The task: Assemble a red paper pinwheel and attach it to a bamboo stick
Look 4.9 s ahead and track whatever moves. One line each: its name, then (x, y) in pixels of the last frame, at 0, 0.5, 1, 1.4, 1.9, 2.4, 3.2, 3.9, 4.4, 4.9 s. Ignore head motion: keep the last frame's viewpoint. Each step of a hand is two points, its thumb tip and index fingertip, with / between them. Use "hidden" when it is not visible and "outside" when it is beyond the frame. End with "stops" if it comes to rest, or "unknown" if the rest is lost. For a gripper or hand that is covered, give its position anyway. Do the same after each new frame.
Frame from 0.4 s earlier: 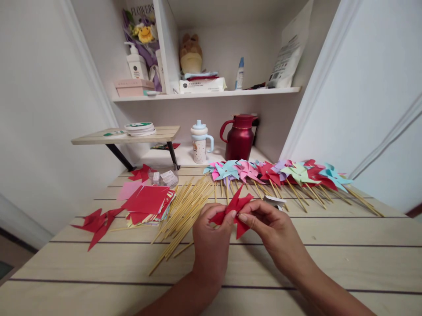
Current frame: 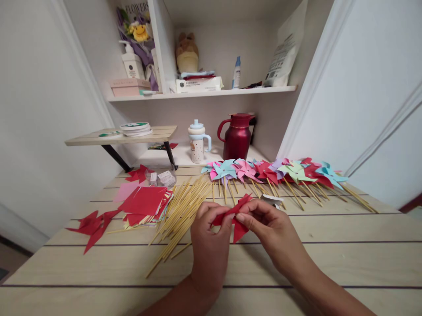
red paper pinwheel: (235, 215) (239, 212) (243, 215) (242, 214) (242, 214) (252, 222) (254, 225) (255, 231) (252, 229) (257, 232)
left hand: (230, 213)/(234, 214) (230, 215)/(236, 214) (233, 215)/(240, 218) (233, 214)/(238, 219) (230, 217)/(238, 219) (228, 218)/(243, 217) (230, 220)/(243, 220) (233, 221)/(249, 225) (228, 217)/(244, 224) (234, 224)/(249, 227)
right hand: (238, 214)/(242, 218) (243, 212)/(255, 190) (245, 212)/(244, 214) (245, 212)/(248, 197) (243, 215)/(245, 200) (249, 219)/(252, 219) (253, 220)/(251, 217) (254, 222)/(253, 225) (256, 221)/(252, 216) (257, 224)/(255, 227)

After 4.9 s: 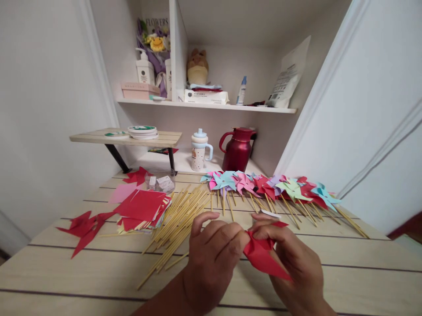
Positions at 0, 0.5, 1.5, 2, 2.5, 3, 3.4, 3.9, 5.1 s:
red paper pinwheel: (259, 248) (256, 242) (253, 237) (253, 241) (243, 224) (241, 225) (249, 232) (253, 245) (251, 247)
left hand: (238, 238)/(252, 242) (239, 234)/(253, 237) (235, 229)/(247, 235) (234, 231)/(248, 238) (236, 225)/(240, 226) (231, 224)/(238, 224) (231, 230)/(240, 230) (234, 238)/(250, 238) (232, 235)/(247, 241)
right hand: (258, 240)/(257, 243) (263, 239)/(258, 242) (249, 228)/(258, 201) (256, 230)/(253, 236) (241, 227)/(241, 227) (241, 229)/(239, 227) (250, 230)/(245, 231) (259, 235)/(254, 235) (254, 238)/(253, 238)

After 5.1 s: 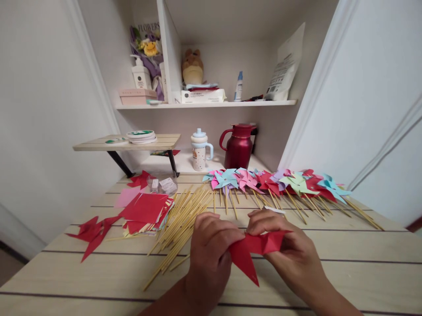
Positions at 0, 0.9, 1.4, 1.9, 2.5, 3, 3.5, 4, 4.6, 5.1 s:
red paper pinwheel: (251, 246) (260, 235) (258, 228) (255, 228) (255, 230) (255, 228) (254, 230) (260, 217) (265, 203) (265, 204)
bamboo stick: hidden hidden hidden hidden (147, 260) (144, 264) (154, 257) (152, 248) (251, 244) (253, 243)
left hand: (231, 234)/(246, 239) (249, 252)/(244, 213) (132, 248)/(136, 246) (149, 259)/(147, 257) (119, 282)/(121, 288) (133, 282)/(133, 271) (144, 261)/(148, 262) (155, 234)/(159, 241) (251, 247)/(254, 248) (255, 247)/(263, 256)
right hand: (254, 236)/(253, 236) (262, 225)/(260, 227) (256, 228)/(255, 227) (256, 228)/(254, 230) (255, 230)/(254, 229) (253, 228)/(253, 229) (251, 232)/(251, 232) unknown

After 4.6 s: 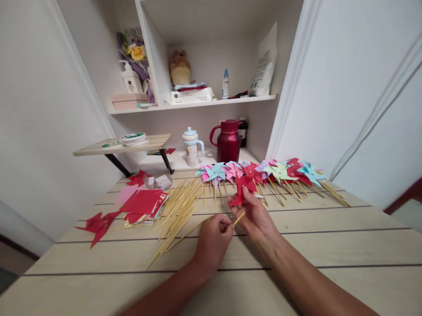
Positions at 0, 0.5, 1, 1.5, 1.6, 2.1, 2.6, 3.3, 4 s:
red paper pinwheel: (243, 190) (240, 190) (234, 217) (233, 223) stops
bamboo stick: (232, 225) (233, 224) (200, 215) (219, 209) (219, 208) (223, 211) (214, 205) (226, 214) (221, 211)
left hand: (232, 227)/(234, 228) (234, 227)/(241, 234) (208, 208)/(215, 205) (213, 216)/(220, 211) (213, 214)/(220, 212) (219, 214)/(225, 222) (216, 205)/(218, 213) (218, 224)/(227, 221) (214, 224)/(222, 212)
right hand: (242, 187)/(245, 191) (240, 188)/(242, 192) (236, 208)/(233, 210) (237, 213)/(233, 214) stops

